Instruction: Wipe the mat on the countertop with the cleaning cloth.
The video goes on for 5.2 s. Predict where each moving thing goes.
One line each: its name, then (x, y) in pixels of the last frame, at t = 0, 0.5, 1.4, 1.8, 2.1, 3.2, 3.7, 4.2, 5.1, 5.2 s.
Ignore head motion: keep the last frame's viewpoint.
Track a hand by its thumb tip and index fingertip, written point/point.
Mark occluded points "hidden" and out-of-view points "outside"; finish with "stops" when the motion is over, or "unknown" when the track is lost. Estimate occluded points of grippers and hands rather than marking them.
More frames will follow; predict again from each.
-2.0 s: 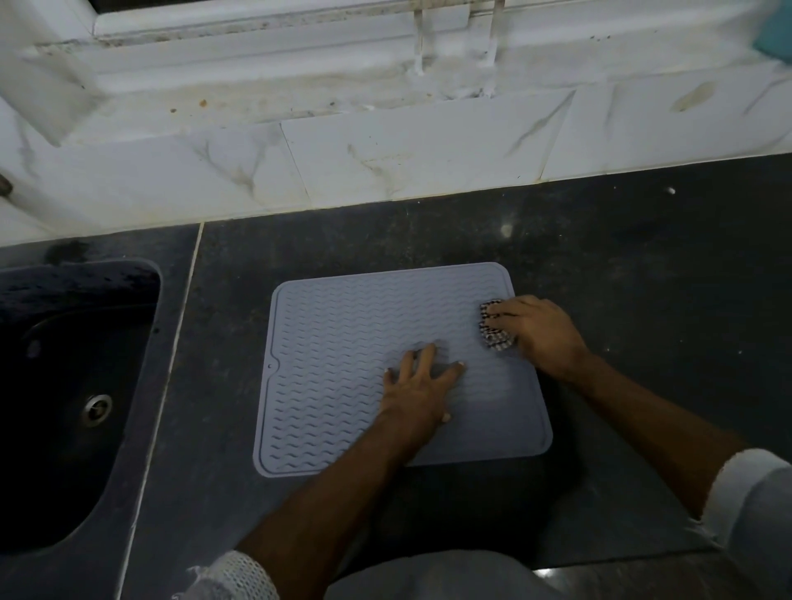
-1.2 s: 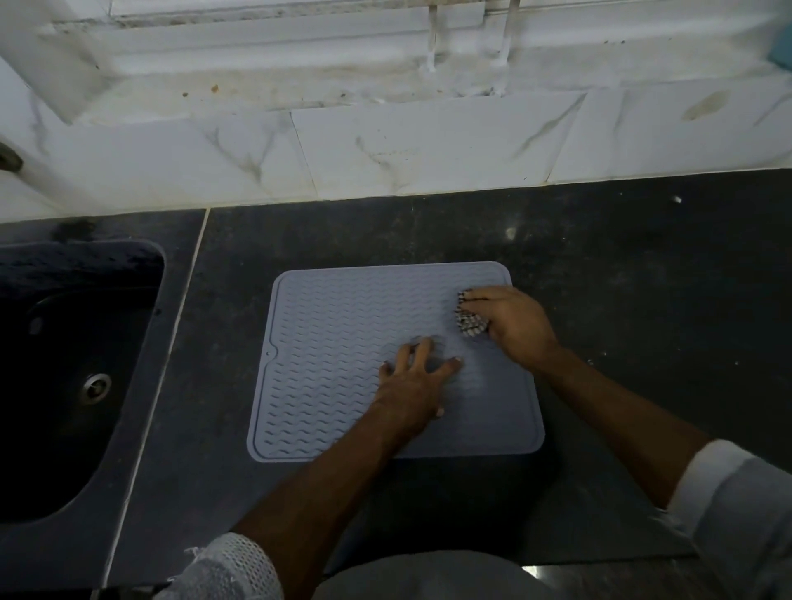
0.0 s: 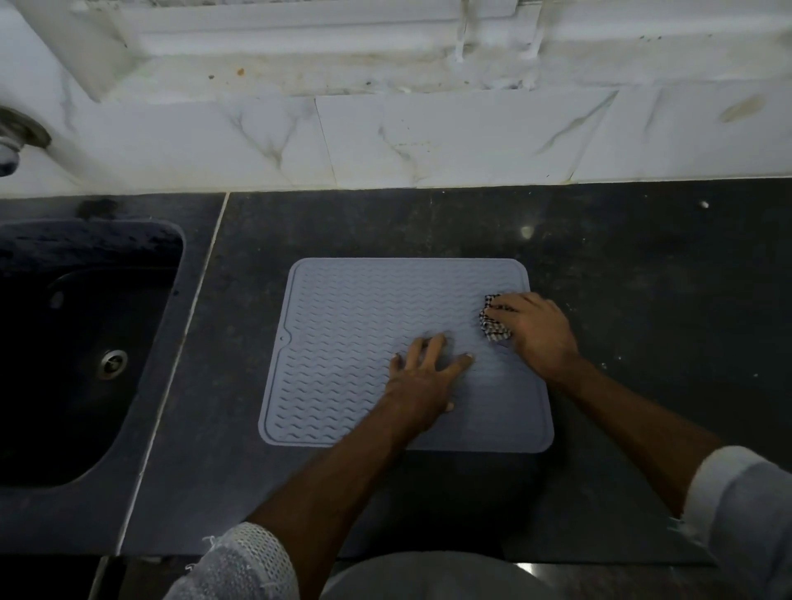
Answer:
black-and-white checkered cloth: (495, 320) (443, 307) (437, 320) (392, 314) (450, 321) (424, 322) (434, 320) (413, 327) (360, 326) (368, 328)
left hand: (449, 405)/(467, 351) (401, 396)/(399, 337) (400, 401)/(398, 339) (402, 403)/(401, 338) (400, 401)/(399, 337) (400, 402)/(398, 337) (367, 401)/(366, 340) stops
right hand: (495, 340)/(489, 309) (452, 312)/(440, 290) (442, 324)/(431, 304) (396, 315)/(385, 297) (450, 331)/(440, 309) (432, 332)/(417, 309) (442, 330)/(426, 306) (431, 338)/(404, 316) (377, 331)/(356, 312) (386, 337)/(363, 319)

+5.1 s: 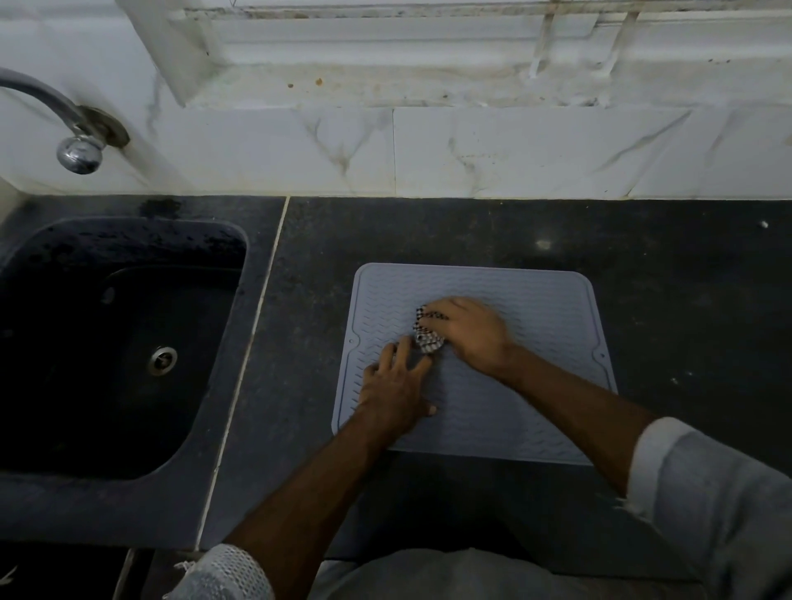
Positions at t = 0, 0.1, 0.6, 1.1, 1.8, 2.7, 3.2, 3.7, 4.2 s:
black-and-white checkered cloth: (428, 332) (436, 334) (421, 334) (458, 335) (442, 340) (380, 331) (371, 331) (416, 331) (361, 339)
left hand: (433, 409)/(430, 347) (433, 409)/(430, 347) (433, 408)/(430, 348) (412, 406)/(412, 352) (403, 421)/(408, 361) (402, 417)/(405, 357) (401, 417)/(405, 356) (400, 416)/(400, 354) (398, 411)/(402, 369)
right hand: (445, 337)/(424, 318) (454, 344)/(430, 325) (426, 337)/(410, 321) (477, 344)/(454, 327) (449, 346)/(432, 327) (382, 329)/(373, 313) (373, 329)/(362, 310) (431, 335)/(407, 319) (366, 338)/(349, 317)

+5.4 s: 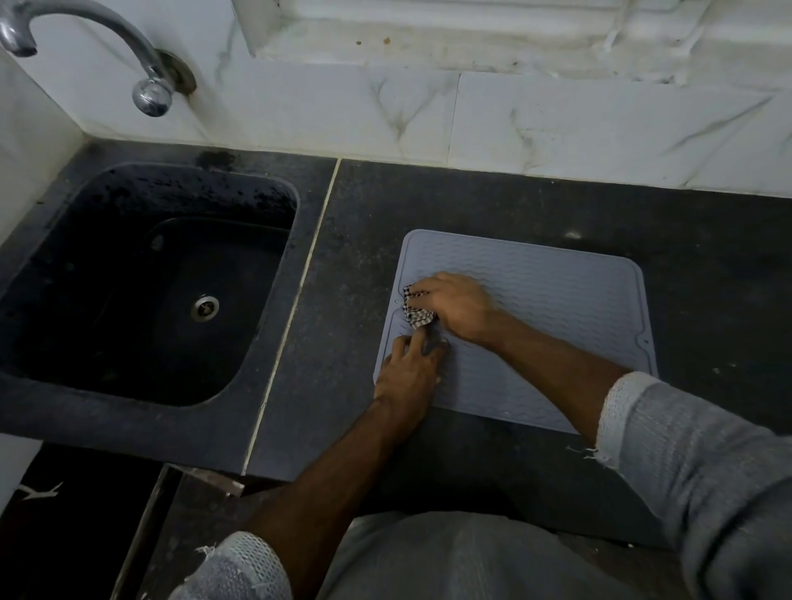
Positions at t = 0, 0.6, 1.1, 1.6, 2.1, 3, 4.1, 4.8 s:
black-and-white checkered cloth: (418, 308) (433, 316) (481, 318) (396, 333) (415, 318) (459, 337) (506, 323) (530, 340)
left hand: (439, 376)/(444, 332) (437, 373)/(444, 332) (416, 358)/(423, 318) (381, 372)/(388, 294) (381, 372)/(392, 294) (382, 369)/(393, 295) (446, 375)/(458, 335) (459, 394)/(471, 354)
right hand: (421, 307)/(409, 288) (437, 317)/(422, 300) (487, 334)/(474, 308) (406, 335)/(389, 314) (430, 325)/(411, 306) (471, 349)/(451, 326) (517, 333)/(505, 308) (534, 346)/(526, 326)

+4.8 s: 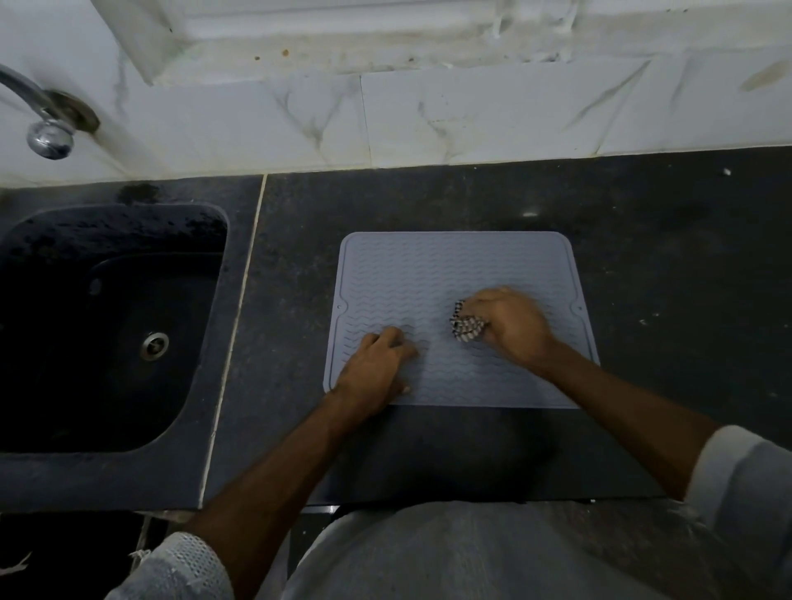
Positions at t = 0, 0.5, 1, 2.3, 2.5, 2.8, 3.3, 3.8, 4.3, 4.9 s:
black-and-white checkered cloth: (467, 323) (476, 332) (445, 330) (488, 326) (495, 325) (487, 322) (503, 320) (526, 318) (518, 316) (550, 331)
left hand: (409, 386)/(415, 346) (409, 386)/(415, 346) (410, 384)/(417, 344) (410, 386)/(416, 349) (412, 381)/(417, 345) (466, 405)/(482, 359) (467, 393)/(486, 367) (462, 390)/(488, 362) (467, 402)/(493, 361) (459, 395)/(488, 355)
right hand: (471, 328)/(462, 310) (486, 345)/(472, 321) (456, 340)/(439, 318) (497, 342)/(484, 319) (509, 340)/(492, 320) (497, 329)/(484, 307) (508, 324)/(496, 303) (528, 328)/(519, 303) (526, 317)/(513, 299) (567, 342)/(546, 318)

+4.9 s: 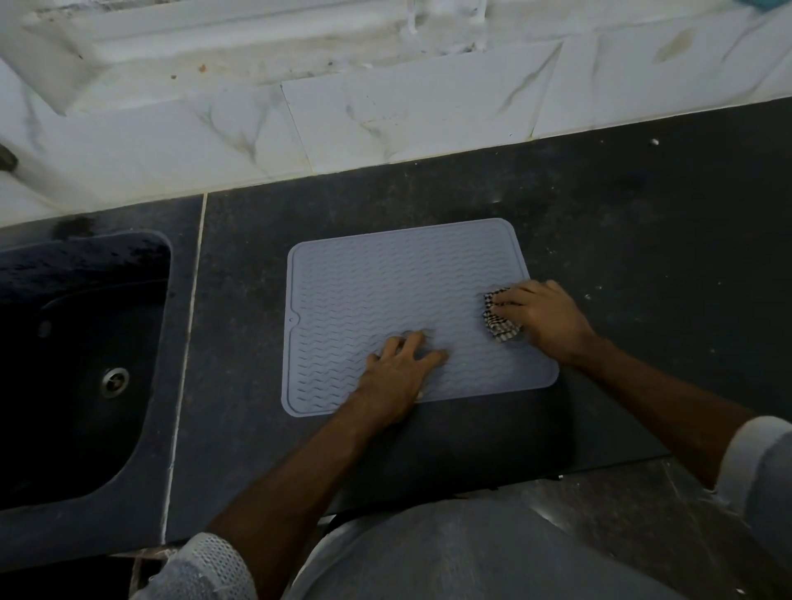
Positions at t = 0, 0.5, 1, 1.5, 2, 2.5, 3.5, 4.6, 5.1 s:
black-and-white checkered cloth: (499, 317) (495, 319) (487, 320) (443, 323) (470, 316) (457, 319) (512, 322) (408, 334) (414, 327)
left hand: (419, 391)/(442, 348) (416, 394)/(444, 348) (415, 392)/(444, 347) (418, 392)/(444, 344) (413, 396)/(443, 346) (416, 398)/(444, 344) (417, 392)/(443, 346) (398, 391)/(398, 342) (399, 393)/(398, 344)
right hand: (516, 325)/(494, 305) (508, 337)/(488, 313) (498, 337)/(482, 314) (457, 336)/(440, 316) (480, 328)/(466, 309) (468, 329)/(455, 311) (530, 336)/(512, 319) (426, 343)/(409, 327) (432, 333)/(413, 318)

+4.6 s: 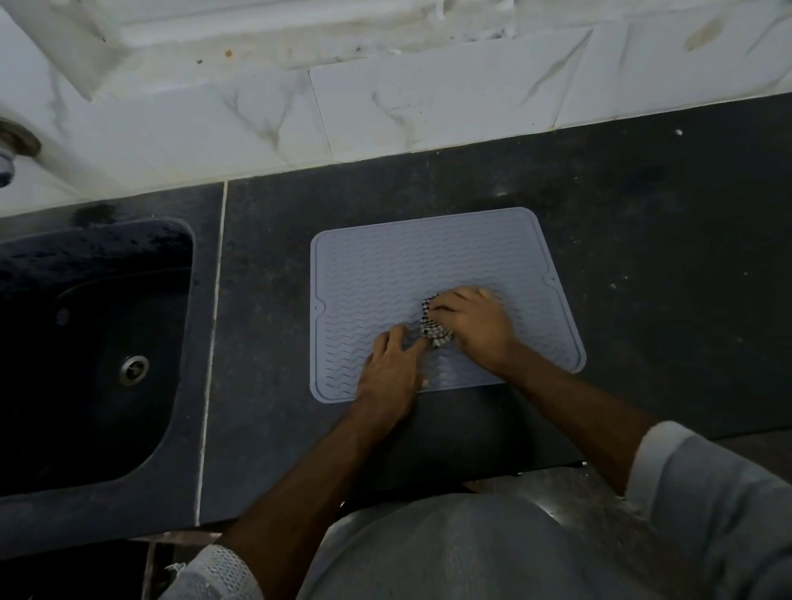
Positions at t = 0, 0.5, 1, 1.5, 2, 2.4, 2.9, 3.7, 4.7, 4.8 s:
black-and-white checkered cloth: (436, 322) (442, 314) (487, 315) (414, 330) (402, 332) (431, 323) (428, 330) (350, 342) (355, 340) (330, 351)
left hand: (425, 378)/(425, 330) (426, 380)/(425, 331) (422, 379)/(425, 331) (329, 379)/(322, 300) (328, 379)/(310, 302) (321, 378)/(310, 299) stops
right hand: (454, 331)/(436, 315) (459, 321)/(441, 306) (502, 327)/(484, 307) (434, 351)/(410, 331) (418, 340)/(396, 327) (446, 331)/(428, 317) (443, 344)/(424, 326) (364, 356)/(342, 337) (378, 358)/(348, 337) (348, 367)/(324, 349)

